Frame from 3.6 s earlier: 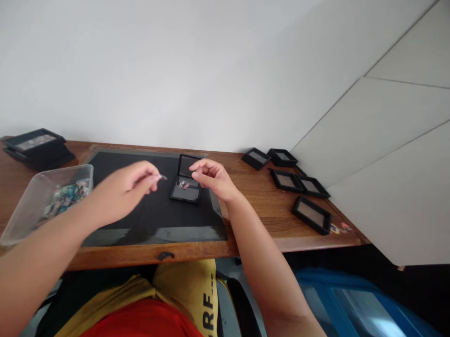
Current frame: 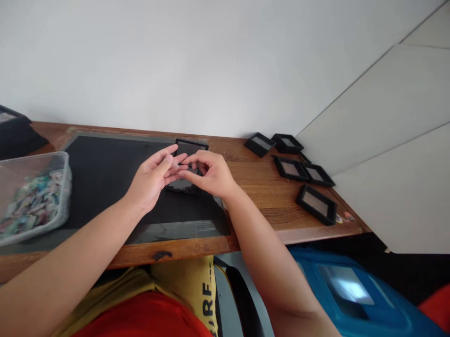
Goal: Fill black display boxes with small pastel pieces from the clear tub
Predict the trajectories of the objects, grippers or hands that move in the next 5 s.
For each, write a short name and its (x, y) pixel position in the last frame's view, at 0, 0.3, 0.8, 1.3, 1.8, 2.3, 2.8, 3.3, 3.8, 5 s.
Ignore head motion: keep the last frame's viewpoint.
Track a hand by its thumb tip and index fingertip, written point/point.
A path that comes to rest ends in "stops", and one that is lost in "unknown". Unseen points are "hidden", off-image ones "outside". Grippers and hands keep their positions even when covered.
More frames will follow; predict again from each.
small pale lilac piece: (174, 163) (178, 166) (179, 171) (183, 171) (185, 168) (183, 169) (184, 166) (181, 165) (177, 165) (182, 171)
left hand: (174, 153)/(177, 146) (182, 162)/(183, 158) (187, 164)/(184, 161) (188, 166)/(184, 174) (189, 173)/(185, 170) (185, 162)/(180, 171) (189, 165)/(185, 171) (193, 174)/(185, 174) (187, 166)/(188, 173) (189, 179)/(187, 188)
right hand: (179, 173)/(182, 167) (178, 176)/(179, 166) (179, 183)/(181, 172) (180, 182)/(186, 168) (182, 176)/(188, 165) (177, 178)/(187, 176) (184, 166)/(185, 166) (184, 167)/(184, 165) (183, 173)/(179, 160) (180, 169)/(181, 173)

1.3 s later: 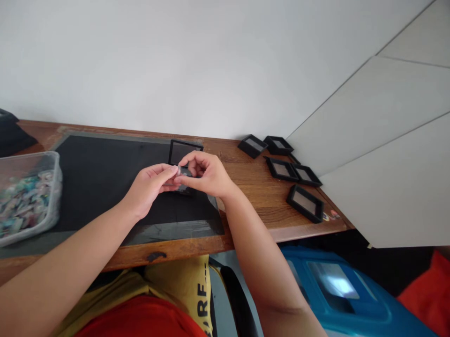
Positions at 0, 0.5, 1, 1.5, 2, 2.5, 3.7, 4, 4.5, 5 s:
left hand: (182, 166)/(179, 174) (183, 173)/(180, 170) (180, 162)/(175, 171) (183, 165)/(180, 171) (187, 173)/(180, 174) (181, 166)/(183, 172) (184, 179)/(182, 188) (184, 177)/(181, 189) (181, 175)/(178, 187) (165, 160)/(172, 177)
right hand: (175, 182)/(180, 168) (177, 176)/(183, 165) (172, 178)/(182, 176) (178, 166)/(180, 166) (179, 167)/(179, 164) (178, 173)/(174, 160) (175, 169)/(176, 173) (176, 168)/(179, 172) (189, 171)/(189, 174) (189, 173)/(188, 175)

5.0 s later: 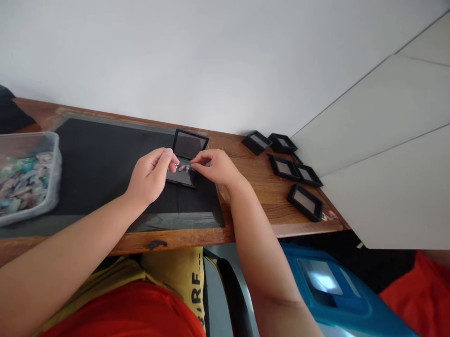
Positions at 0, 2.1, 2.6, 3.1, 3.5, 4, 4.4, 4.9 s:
small pale pink piece: hidden hidden hidden hidden (162, 165) (173, 167) stops
right hand: (193, 165)/(192, 167) (195, 161)/(191, 159) (192, 166)/(190, 161) (192, 166)/(190, 159) (192, 164)/(189, 158) (178, 175)/(174, 171) stops

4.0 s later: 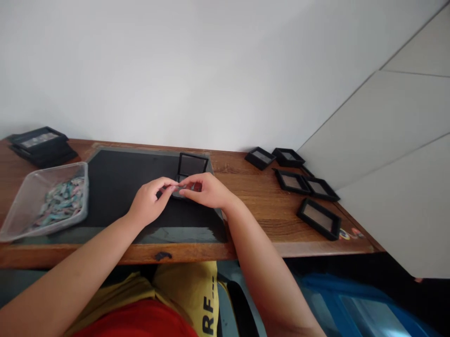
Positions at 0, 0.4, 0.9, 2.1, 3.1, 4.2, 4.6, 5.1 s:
small pale pink piece: (176, 185) (178, 187) (178, 186) (173, 182) (167, 219) (166, 212) (168, 195) (172, 184)
left hand: (173, 186)/(177, 186) (175, 186)/(179, 186) (175, 185)/(178, 185) (176, 186)/(174, 173) (171, 221)/(167, 220) (166, 213)/(168, 212) (167, 197)/(170, 196) (173, 184)/(175, 182)
right hand: (180, 192)/(177, 189) (177, 192)/(176, 192) (177, 192)/(177, 191) (175, 191)/(168, 180) (186, 179)/(186, 174) (187, 178)/(187, 178) (188, 180)/(187, 178) (189, 187)/(189, 181)

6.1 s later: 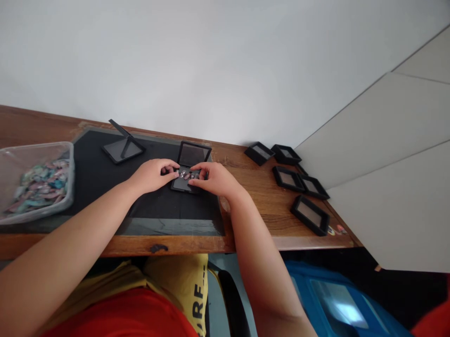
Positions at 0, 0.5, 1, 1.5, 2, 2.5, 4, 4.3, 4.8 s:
left hand: (178, 174)/(179, 170) (180, 173)/(179, 171) (180, 173)/(179, 172) (181, 174)/(180, 173) (181, 174)/(178, 171) (182, 176)/(179, 174) (185, 176)/(185, 171) (187, 178)/(186, 174) (178, 173)/(177, 171)
right hand: (190, 183)/(190, 172) (194, 182)/(196, 175) (195, 181)/(196, 175) (197, 179)/(198, 171) (205, 154)/(206, 145) (205, 157)/(206, 160) (191, 183)/(192, 178) (193, 183)/(195, 178) (199, 183)/(200, 177)

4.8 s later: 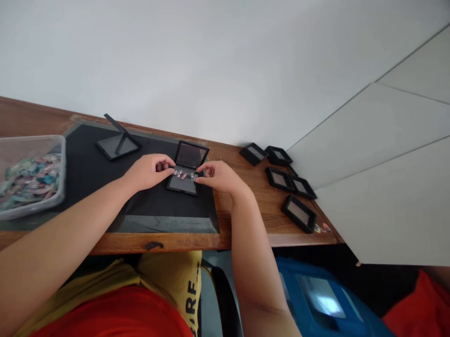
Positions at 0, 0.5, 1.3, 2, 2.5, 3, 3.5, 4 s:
black hinged display box: (187, 168) (187, 168) (187, 169) (185, 170) (185, 173) (186, 173) (185, 177) (183, 181)
left hand: (174, 171)/(173, 169) (175, 171)/(174, 170) (177, 175)/(175, 172) (177, 175)/(175, 173) (177, 176)/(175, 173) (177, 182)/(176, 174) (177, 184)/(171, 171) (173, 187)/(166, 166)
right hand: (196, 181)/(196, 175) (193, 181)/(194, 176) (207, 149)/(205, 149) (204, 148)/(206, 151) (202, 152)/(208, 154) (202, 153)/(206, 153) (202, 162)/(207, 160) (196, 186)/(198, 181)

